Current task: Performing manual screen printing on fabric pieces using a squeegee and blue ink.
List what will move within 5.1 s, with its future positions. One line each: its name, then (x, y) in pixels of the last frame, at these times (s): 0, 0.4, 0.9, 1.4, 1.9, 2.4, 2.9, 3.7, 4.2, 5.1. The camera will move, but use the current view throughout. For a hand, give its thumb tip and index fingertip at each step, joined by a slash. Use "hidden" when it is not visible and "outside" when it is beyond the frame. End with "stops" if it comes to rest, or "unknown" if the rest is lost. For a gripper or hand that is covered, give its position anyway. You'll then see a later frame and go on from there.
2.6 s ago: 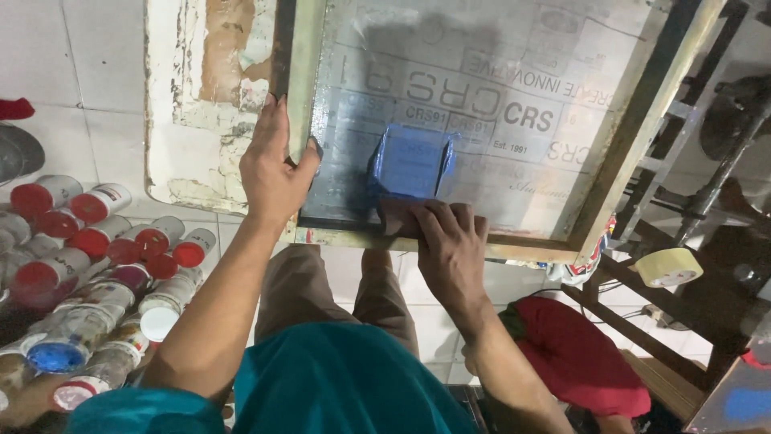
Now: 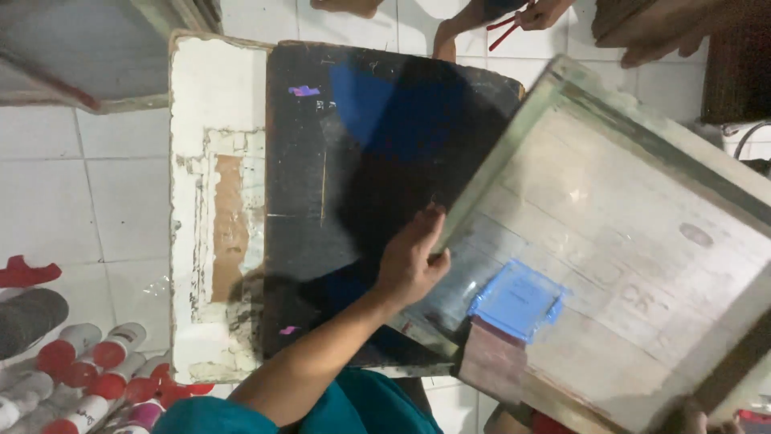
wooden screen printing frame: (608, 265) (460, 97) (444, 82) (443, 85) (446, 84) (447, 82) (445, 77) (446, 75) (440, 78) (446, 76)
small brown squeegee: (494, 359) (494, 359) (494, 359) (494, 359) (494, 359) (402, 157) (409, 87) (405, 136) (400, 191) (404, 155)
left hand: (445, 248)/(442, 212) (311, 135)/(286, 97) (296, 108)/(269, 70) (295, 113)/(270, 72) (297, 114)/(270, 72) (302, 110)/(276, 73) stops
right hand: (685, 384)/(688, 400) (589, 182)/(602, 200) (571, 146)/(574, 150) (569, 145)/(570, 143) (426, 203)/(448, 152) (411, 159)/(418, 148) (420, 90)/(425, 88) (420, 127)/(417, 129) (407, 186)/(403, 165) (407, 141)/(410, 136)

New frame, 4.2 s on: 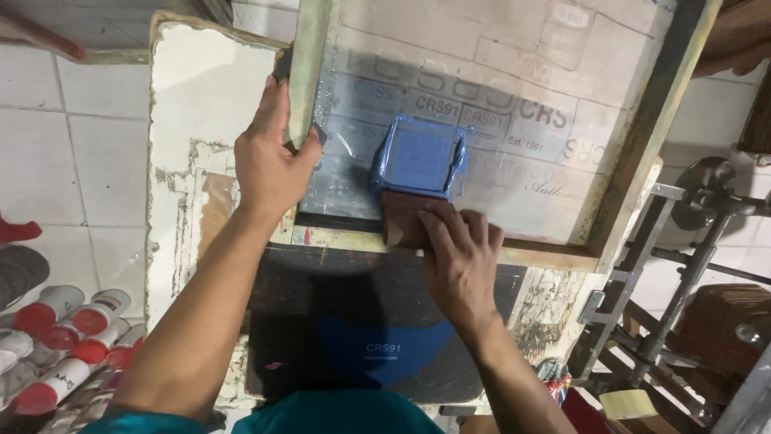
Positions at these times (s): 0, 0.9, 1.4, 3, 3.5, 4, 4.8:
wooden screen printing frame: (484, 111) (492, 111) (495, 112) outside outside outside (438, 290)
small brown squeegee: (416, 219) (426, 181) (380, 382) stops
left hand: (315, 125)/(284, 80) (315, 125)/(284, 82) (308, 132)/(281, 84) outside outside (400, 431)/(398, 399) (290, 334)/(265, 308)
right hand: (428, 233)/(427, 211) (434, 184)/(439, 181) (556, 227)/(616, 214) unknown

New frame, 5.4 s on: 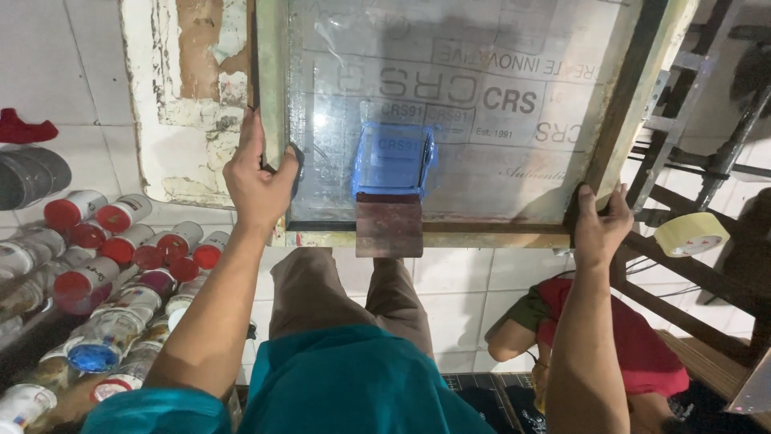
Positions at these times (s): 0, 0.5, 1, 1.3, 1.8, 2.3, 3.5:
wooden screen printing frame: (452, 99) (448, 102) (443, 103) (436, 104) (434, 102) (425, 107) (434, 104)
small brown squeegee: (389, 225) (389, 225) (383, 204) (384, 212) (391, 173) (373, 138) (392, 146)
right hand: (587, 187)/(587, 181) (569, 187)/(616, 175) (384, 215)/(384, 197) (373, 212)/(388, 209) (393, 181)/(388, 167) (375, 143)/(369, 139) (394, 153)/(388, 144)

